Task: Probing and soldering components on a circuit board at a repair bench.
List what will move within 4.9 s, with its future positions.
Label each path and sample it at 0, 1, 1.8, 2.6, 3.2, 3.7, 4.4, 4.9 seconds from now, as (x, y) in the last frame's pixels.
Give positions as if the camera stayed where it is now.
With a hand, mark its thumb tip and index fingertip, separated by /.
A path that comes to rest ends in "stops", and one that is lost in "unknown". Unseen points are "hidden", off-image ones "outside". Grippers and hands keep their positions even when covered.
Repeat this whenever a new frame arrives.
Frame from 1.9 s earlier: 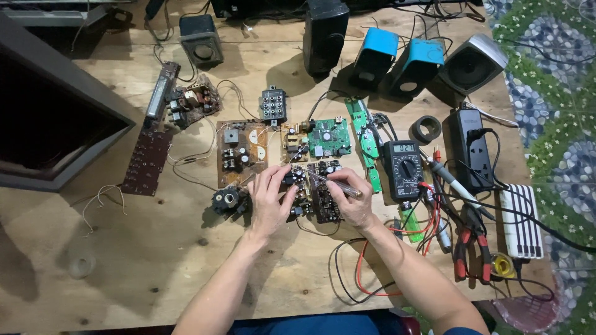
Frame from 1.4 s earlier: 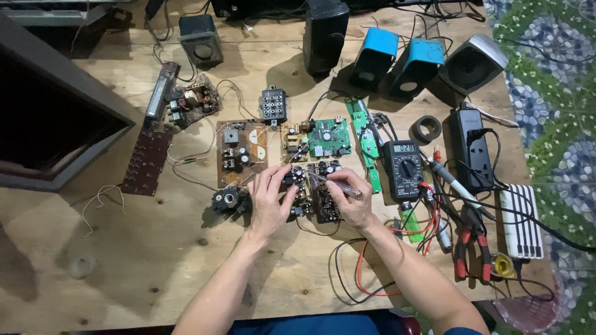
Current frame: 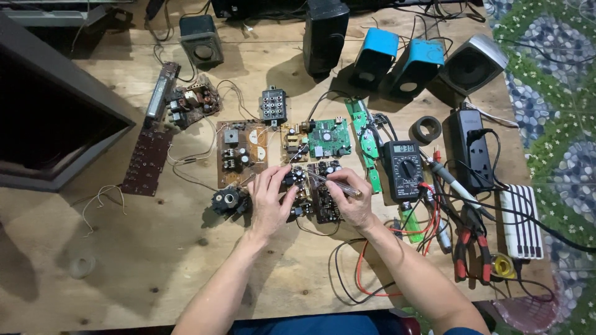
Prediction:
clear-handled tester screwdriver with brass cap: (337, 185) (347, 188) (349, 190) (340, 194) (340, 195) (351, 191) (325, 150) (316, 133)
right hand: (327, 181)/(328, 176) (337, 180)/(337, 180) (334, 187)/(335, 183) (328, 193)/(327, 187) (329, 193)/(327, 188) (339, 187)/(338, 183) (309, 150)/(313, 148) (300, 133)/(307, 133)

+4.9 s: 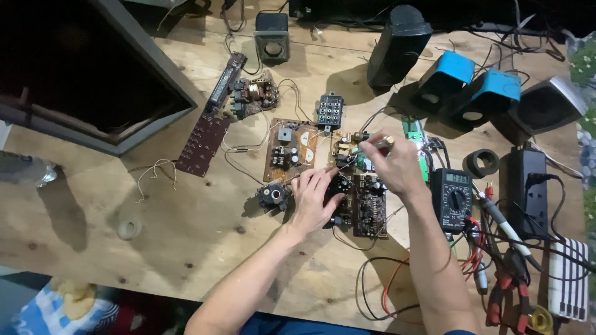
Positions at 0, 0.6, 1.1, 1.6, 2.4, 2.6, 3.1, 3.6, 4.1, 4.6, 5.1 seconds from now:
right hand: (358, 145)/(364, 145) (364, 151)/(364, 143) (369, 149)/(368, 144) (368, 144)/(375, 143) (367, 155)/(367, 147) (367, 155)/(367, 146) (361, 152)/(367, 147) (362, 152)/(362, 145) (365, 145)/(367, 142) stops

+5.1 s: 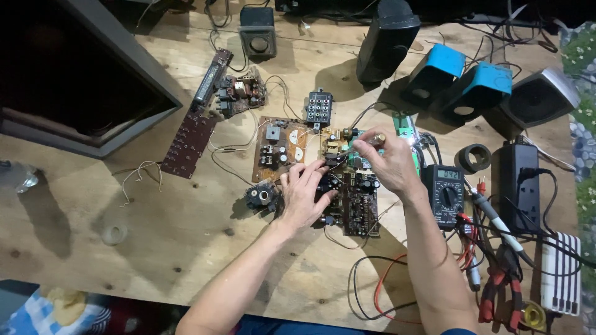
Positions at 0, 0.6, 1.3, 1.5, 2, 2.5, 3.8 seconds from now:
clear-handled tester screwdriver with brass cap: (366, 146) (361, 151) (358, 153) (358, 153) (363, 149) (358, 155) (358, 154)
right hand: (350, 141)/(353, 141) (349, 148)/(350, 145) (347, 152)/(348, 148) (348, 150)/(348, 146) (349, 147)/(353, 145) (348, 155)/(347, 151) (348, 148)/(349, 149)

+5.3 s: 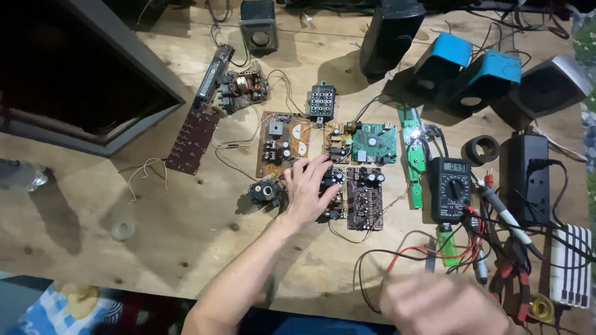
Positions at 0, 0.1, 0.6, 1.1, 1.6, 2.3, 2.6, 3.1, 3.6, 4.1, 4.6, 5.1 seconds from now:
clear-handled tester screwdriver with brass cap: hidden hidden hidden (491, 331) (384, 144) (356, 150) (362, 143) (350, 157) (353, 154) (356, 152) (368, 151) (371, 146)

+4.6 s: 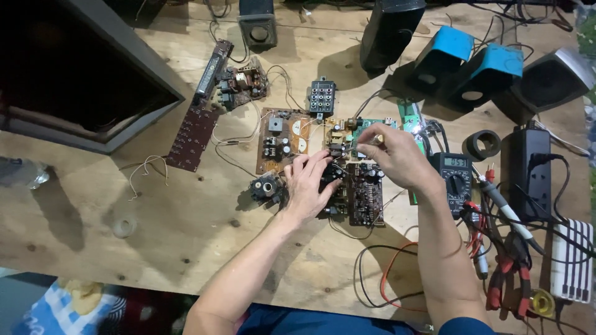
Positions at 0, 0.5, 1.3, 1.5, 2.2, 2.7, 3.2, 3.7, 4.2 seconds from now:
clear-handled tester screwdriver with brass cap: (368, 145) (371, 140) (358, 143) (357, 143) (363, 142) (365, 141) (358, 145) (364, 141) (353, 150)
right hand: (360, 147)/(357, 140) (362, 139)/(361, 133) (352, 140)/(353, 134) (351, 141)/(352, 134) (353, 140)/(355, 135) (356, 140)/(356, 134) (350, 144)/(351, 139) (356, 144)/(356, 137) (345, 152)/(346, 146)

